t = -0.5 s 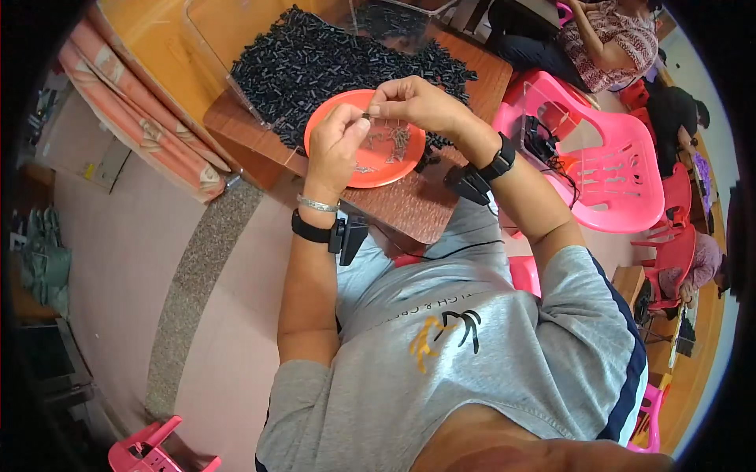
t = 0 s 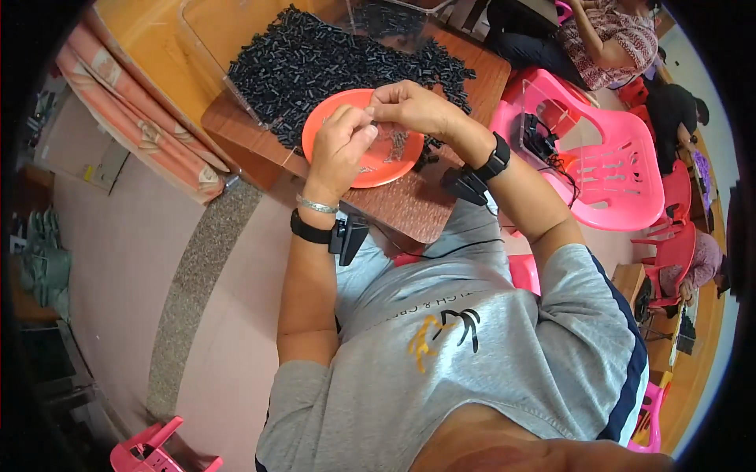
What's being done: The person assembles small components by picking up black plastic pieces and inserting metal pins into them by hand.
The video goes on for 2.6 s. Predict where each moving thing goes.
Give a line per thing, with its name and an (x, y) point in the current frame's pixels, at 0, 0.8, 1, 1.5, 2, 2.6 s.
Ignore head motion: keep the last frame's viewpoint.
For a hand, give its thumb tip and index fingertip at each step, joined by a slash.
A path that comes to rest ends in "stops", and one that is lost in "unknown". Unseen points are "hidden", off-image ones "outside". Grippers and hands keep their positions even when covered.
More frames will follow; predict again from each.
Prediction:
small black plastic piece: (373, 122) (355, 114) (363, 114) (374, 115) (370, 115) (318, 105)
left hand: (371, 130)/(370, 129) (355, 119)/(357, 117) (362, 119)/(365, 119) (372, 122)/(369, 120) (366, 118)/(371, 119) (312, 107)/(325, 108)
right hand: (367, 112)/(372, 122) (372, 104)/(373, 107) (370, 106)/(372, 107) (391, 109)/(390, 101) (388, 123)/(378, 108) (444, 91)/(440, 84)

